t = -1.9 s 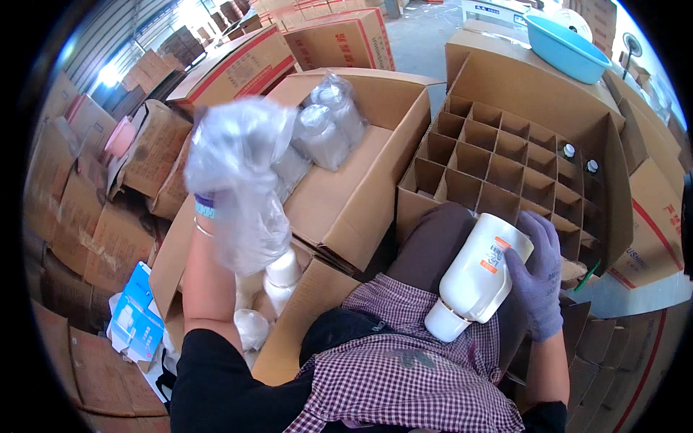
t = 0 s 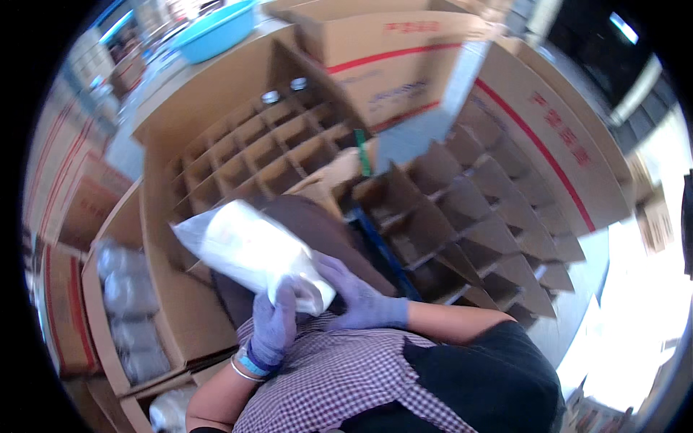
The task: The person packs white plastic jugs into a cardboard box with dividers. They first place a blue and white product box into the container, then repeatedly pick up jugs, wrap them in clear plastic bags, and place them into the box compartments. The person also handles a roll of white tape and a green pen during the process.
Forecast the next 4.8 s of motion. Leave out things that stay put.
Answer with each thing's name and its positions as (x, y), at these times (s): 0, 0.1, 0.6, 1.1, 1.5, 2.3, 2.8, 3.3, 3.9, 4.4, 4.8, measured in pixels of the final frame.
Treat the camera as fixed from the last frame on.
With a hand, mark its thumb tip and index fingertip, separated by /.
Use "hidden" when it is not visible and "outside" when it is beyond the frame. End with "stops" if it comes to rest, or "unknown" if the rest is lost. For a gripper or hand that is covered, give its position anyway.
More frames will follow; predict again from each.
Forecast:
white jug with orange label: (263, 254) (277, 261) (535, 155) hidden hidden hidden hidden hidden hidden hidden hidden
clear plastic bag: (240, 245) (243, 252) (527, 140) hidden hidden hidden hidden hidden hidden hidden hidden
white jug with handle: (191, 417) (191, 417) (191, 417) (191, 417) (191, 417) (177, 416) (292, 299) (324, 282) (199, 221) (221, 245) (237, 234)
white jug cap: (171, 401) (171, 401) (171, 401) (171, 401) (171, 401) outside (281, 233) (378, 244) (296, 146) (290, 151) (290, 151)
left hand: (293, 284)/(310, 292) (327, 260)/(340, 263) (383, 299)/(399, 252) (120, 363)/(115, 352) outside outside (282, 285)/(236, 197) (291, 337)/(252, 274) (160, 281)/(170, 251) (193, 269)/(185, 247) (169, 252)/(186, 225)
right hand: (327, 321)/(318, 261) (325, 301)/(341, 244) (546, 193)/(566, 188) (497, 168)/(499, 158) (468, 129)/(468, 124) (482, 139)/(483, 134) (313, 277)/(281, 189) (377, 233)/(379, 236) (292, 152)/(291, 127) (269, 230)/(242, 209) (288, 216)/(277, 184)

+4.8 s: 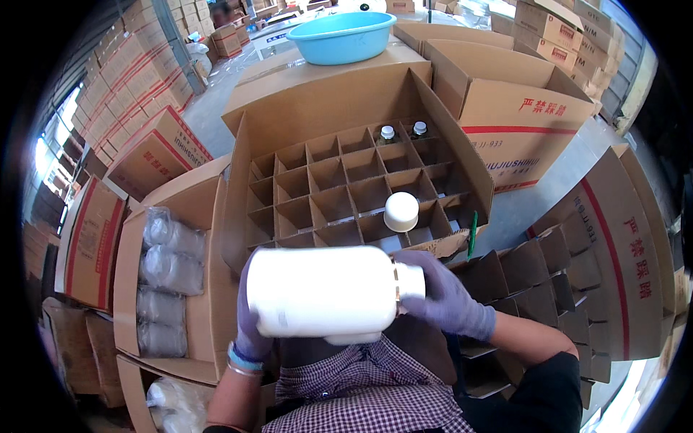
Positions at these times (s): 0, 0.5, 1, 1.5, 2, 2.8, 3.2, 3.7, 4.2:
white jug with handle: (327, 291) (399, 313) (390, 313) (397, 319) (366, 336) (318, 389) (305, 393) (311, 411) (315, 319)
white round jug base with black center: (252, 292) (345, 240) (337, 240) stops
silver glass flask liner: (387, 135) (387, 135) (382, 139) (321, 168) (313, 384) hidden hidden hidden hidden
left hand: (249, 299)/(269, 260) (356, 249)/(340, 205) (389, 138)/(380, 126) (302, 171)/(275, 113) (293, 392)/(267, 345) (330, 376)/(323, 328) (302, 379)/(287, 329) (298, 392)/(281, 339) (249, 352)/(269, 313)
right hand: (399, 306)/(396, 266) (464, 329)/(483, 286) (448, 304)/(447, 286) (451, 288)/(453, 267) (415, 286)/(402, 272) (354, 427)/(333, 383) outside/(334, 392) outside/(324, 424) (340, 328)/(352, 274)

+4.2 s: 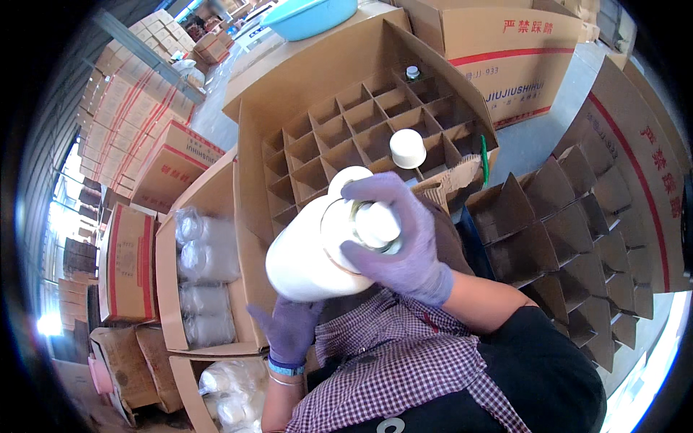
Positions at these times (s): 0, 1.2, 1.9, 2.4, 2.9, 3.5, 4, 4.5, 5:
white jug with handle: (322, 249) (358, 283) (365, 267) (365, 267) (365, 267) (366, 259) (367, 272) stops
white jug cap: (407, 148) (385, 322) (382, 316) (382, 316) (382, 316) (384, 314) (387, 321) (391, 328) hidden
white round jug base with black center: (350, 181) (348, 192) (295, 177) (320, 151) (338, 142) (356, 204) (337, 225) (345, 225) (346, 231)
left hand: (276, 304)/(296, 267) (346, 307)/(332, 286) (272, 190)/(299, 177) (267, 178)/(294, 146) (373, 180)/(329, 131) (348, 217)/(359, 200) (343, 256)/(352, 235) (302, 215)/(337, 221) (331, 253)/(334, 232)
right hand: (347, 254)/(346, 195) (362, 202)/(356, 186) (306, 163)/(292, 124) (337, 165)/(325, 122) (346, 152)/(335, 129) (370, 203)/(362, 199) (377, 216)/(365, 225) (367, 221)/(360, 218) (365, 231)/(352, 218)

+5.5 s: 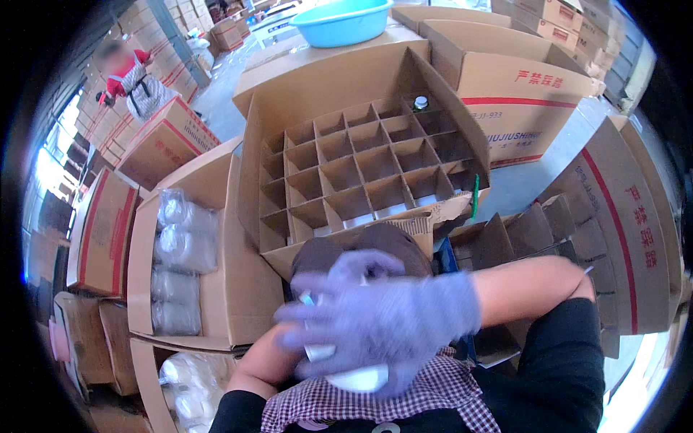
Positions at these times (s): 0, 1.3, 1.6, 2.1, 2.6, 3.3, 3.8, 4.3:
white jug with handle: (349, 352) (379, 293) (356, 308) (367, 281) (368, 280) (365, 273) (366, 261) (361, 260)
left hand: (376, 278)/(376, 258) (379, 313)/(356, 266) (357, 322)/(336, 274) (168, 209)/(159, 186) (38, 214)/(44, 224) (51, 216)/(43, 252) (55, 197)/(48, 237) (61, 232)/(46, 266)
right hand: (372, 394)/(314, 367) (368, 268)/(347, 247) (358, 309)/(315, 269) (352, 244)/(348, 228) (358, 240)/(352, 228) (360, 240)/(352, 229) (365, 235)/(358, 228) (359, 228)/(354, 224)

